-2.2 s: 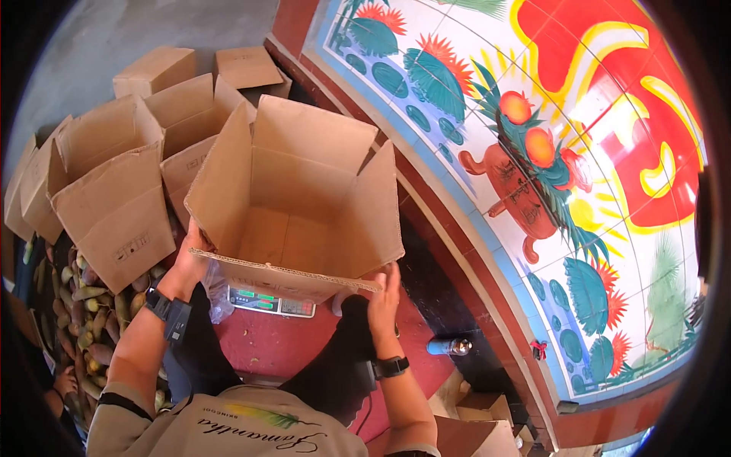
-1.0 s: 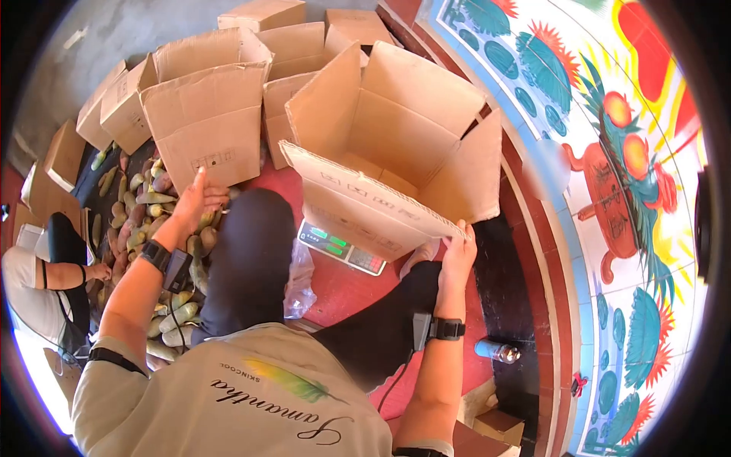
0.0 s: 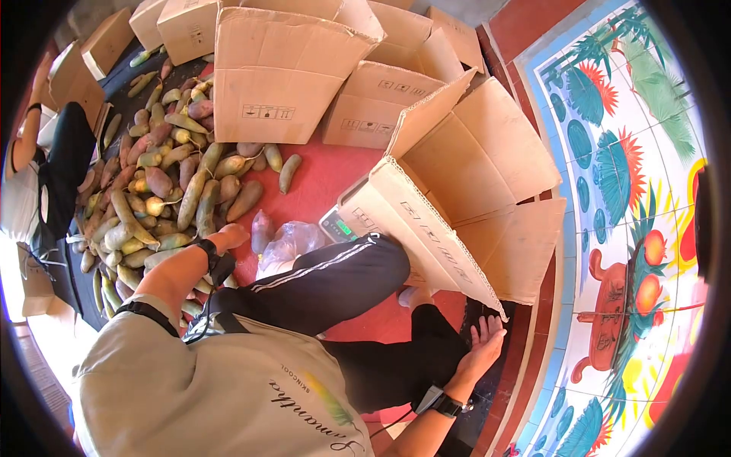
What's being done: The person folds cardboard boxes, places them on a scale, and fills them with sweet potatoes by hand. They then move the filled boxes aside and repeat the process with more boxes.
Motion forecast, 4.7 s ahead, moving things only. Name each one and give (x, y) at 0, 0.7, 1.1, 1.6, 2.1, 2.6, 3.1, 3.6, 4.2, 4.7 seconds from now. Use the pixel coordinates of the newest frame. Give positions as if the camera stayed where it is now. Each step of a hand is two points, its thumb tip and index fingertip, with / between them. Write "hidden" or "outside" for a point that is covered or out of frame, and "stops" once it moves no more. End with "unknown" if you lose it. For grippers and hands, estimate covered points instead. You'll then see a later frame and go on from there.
open cardboard box: (448, 200) (445, 201) (450, 198) (449, 194) (459, 188) (453, 187) (454, 189) (448, 183) (445, 189) (445, 188)
sprouted purple sweet potato: (262, 232) (262, 232) (259, 238) (256, 246) (268, 165) (367, 85) (488, 176) (470, 214) (419, 213) (435, 224)
left hand: (240, 240)/(239, 240) (263, 222)/(262, 207) (257, 236)/(262, 221) (252, 253)/(247, 241) (255, 161)/(251, 163) (314, 59)/(328, 65) (488, 167)/(469, 142) (470, 214)/(467, 188) (416, 213)/(418, 189) (459, 205)/(461, 190)
right hand: (506, 331)/(498, 316) (498, 311)/(489, 301) (500, 302)/(493, 292) (506, 300)/(501, 287) (500, 283)/(500, 275) (497, 281)/(492, 272) (492, 282)/(492, 273) (482, 278)/(480, 272) (488, 276)/(485, 273) (481, 276)/(480, 272)

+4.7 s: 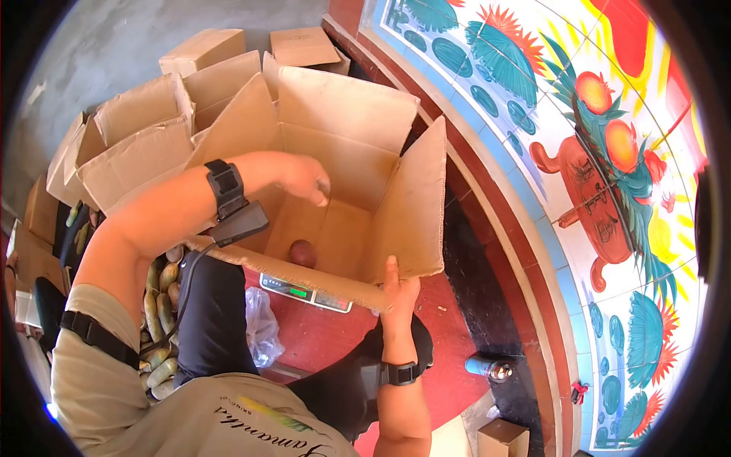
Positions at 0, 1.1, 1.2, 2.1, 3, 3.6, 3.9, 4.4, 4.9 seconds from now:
open cardboard box: (326, 194) (328, 198) (326, 196) (324, 200) (312, 195) (311, 198) (311, 196) (311, 196) (319, 202)
long olive-brown sweet potato: (155, 315) (155, 315) (155, 315) (166, 318) (121, 173) (267, 211) hidden hidden hidden
left hand: (318, 208)/(323, 191) (137, 271)/(137, 268) (142, 287)/(142, 285) (155, 305)/(143, 296) (84, 196)/(74, 173) (244, 220)/(249, 208) (243, 214)/(244, 216) (235, 223)/(233, 217) (133, 241)/(132, 229)
right hand: (393, 259)/(396, 254) (420, 249)/(417, 252) (420, 249)/(417, 246) (442, 262)/(440, 240) (430, 258)/(415, 242) (427, 258)/(413, 244) (427, 258)/(415, 245) (423, 257)/(412, 244) (449, 267)/(434, 247)

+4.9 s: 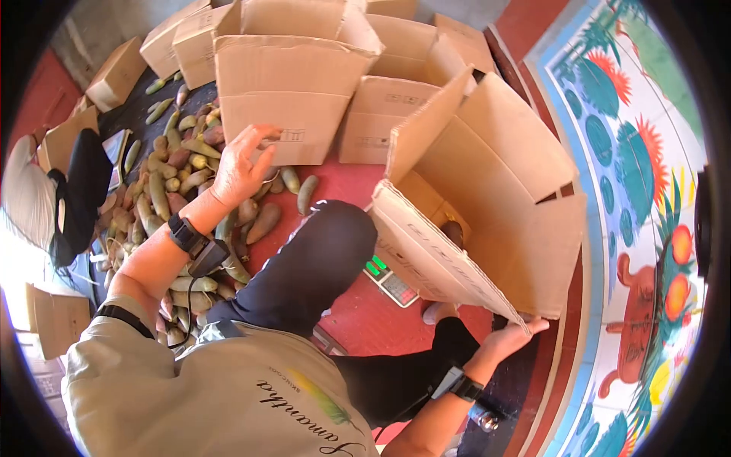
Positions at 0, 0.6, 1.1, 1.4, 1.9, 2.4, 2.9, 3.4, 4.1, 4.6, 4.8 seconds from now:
open cardboard box: (468, 211) (462, 213) (466, 210) (465, 211) (474, 196) (487, 209) (492, 214) (482, 211) (469, 210) (463, 213) (464, 215)
green sweet potato with yellow tip: (221, 183) (221, 183) (221, 183) (218, 183) (222, 174) (361, 78) (487, 240) (468, 233) hidden hidden hidden
left hand: (269, 149)/(277, 135) (210, 231)/(209, 230) (213, 240)/(211, 230) (216, 228)/(212, 229) (212, 184)/(213, 201) (254, 61)/(240, 121) (518, 219)/(483, 235) (494, 226)/(481, 231) (264, 160)/(262, 170) (199, 249)/(195, 241) (186, 243)/(184, 231)
right hand: (547, 324)/(536, 299) (550, 328)/(541, 308) (544, 324)/(546, 310) (543, 320)/(545, 308) (544, 322)/(536, 299) (549, 330)/(544, 300) (534, 307)/(533, 296) (531, 305)/(527, 295) (537, 309)/(526, 297) stops

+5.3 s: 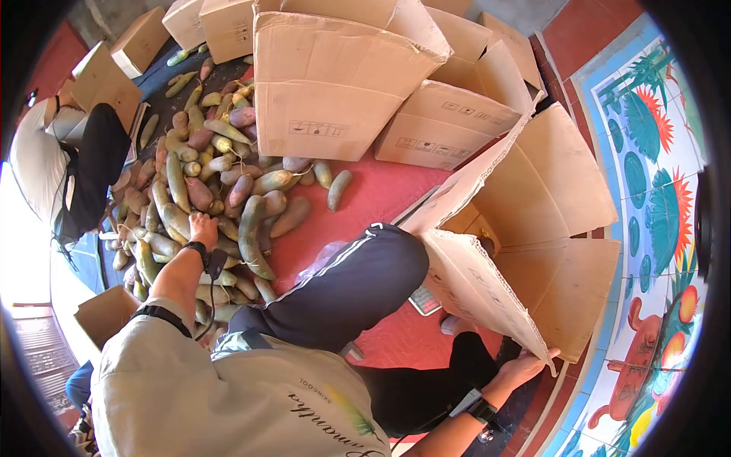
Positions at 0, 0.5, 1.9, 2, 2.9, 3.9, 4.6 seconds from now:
open cardboard box: (508, 240) (508, 238) (532, 246) (533, 247) (529, 244) (501, 245) (504, 242)
thick yellow-green sweet potato: (179, 221) (177, 221) (511, 86) (546, 107) (533, 305) hidden hidden

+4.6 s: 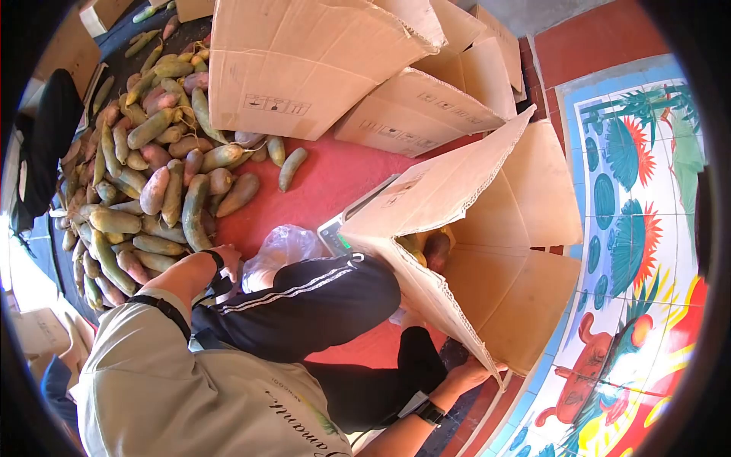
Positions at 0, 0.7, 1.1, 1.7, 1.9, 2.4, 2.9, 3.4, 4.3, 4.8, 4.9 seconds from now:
open cardboard box: (463, 246) (463, 246) (470, 244) (489, 249) (485, 254) (487, 266) (490, 260) (485, 246) (463, 248) (472, 243) (476, 240)
large tapered pinkish sweet potato: (231, 275) (232, 276) (219, 271) (244, 175) (332, 138) (564, 347) (469, 256) (478, 322) hidden hidden hidden
left hand: (232, 284)/(238, 255) (223, 295)/(226, 270) (215, 283)/(222, 251) (217, 194)/(215, 115) (254, 169)/(249, 21) (537, 333)/(600, 259) (450, 263)/(490, 227) (487, 265)/(505, 244) (162, 180)/(150, 174) (165, 198)/(155, 181) (167, 200)/(159, 182)
right hand: (502, 366)/(504, 347) (501, 365)/(501, 344) (501, 364)/(498, 341) (503, 357)/(491, 336) (503, 355)/(489, 335) (500, 353)/(490, 335) (500, 354)/(487, 340) (504, 357)/(492, 338) (503, 360)/(504, 346) (503, 362)/(499, 341) (501, 361)/(497, 340)

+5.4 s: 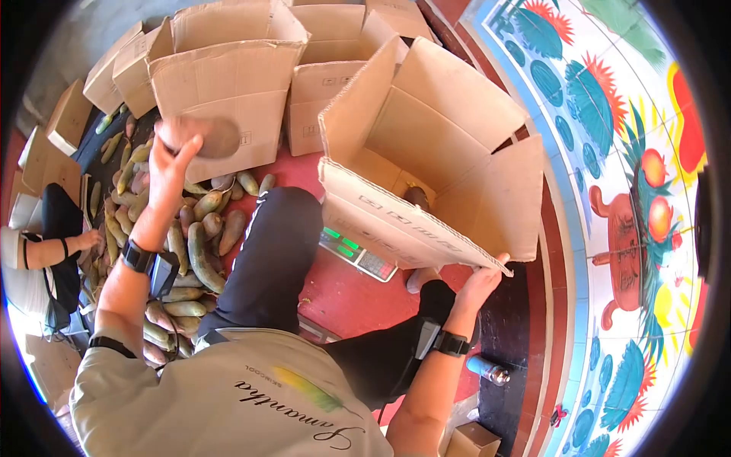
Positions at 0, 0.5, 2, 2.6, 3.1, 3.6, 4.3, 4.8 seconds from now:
open cardboard box: (425, 162) (428, 167) (417, 186) (422, 183) (425, 169) (429, 168) (424, 163) (424, 170)
plump pink sweet potato: (200, 137) (408, 148) hidden hidden hidden hidden hidden hidden
pointed reddish sweet potato: hidden hidden (175, 341) (173, 323) (181, 237) (316, 119) hidden hidden
left hand: (198, 137)/(186, 125) (413, 153)/(404, 115) (159, 289)/(154, 288) (165, 316)/(159, 310) (185, 241)/(171, 225) (301, 112)/(287, 78) (273, 140)/(288, 137) (175, 199)/(173, 194)

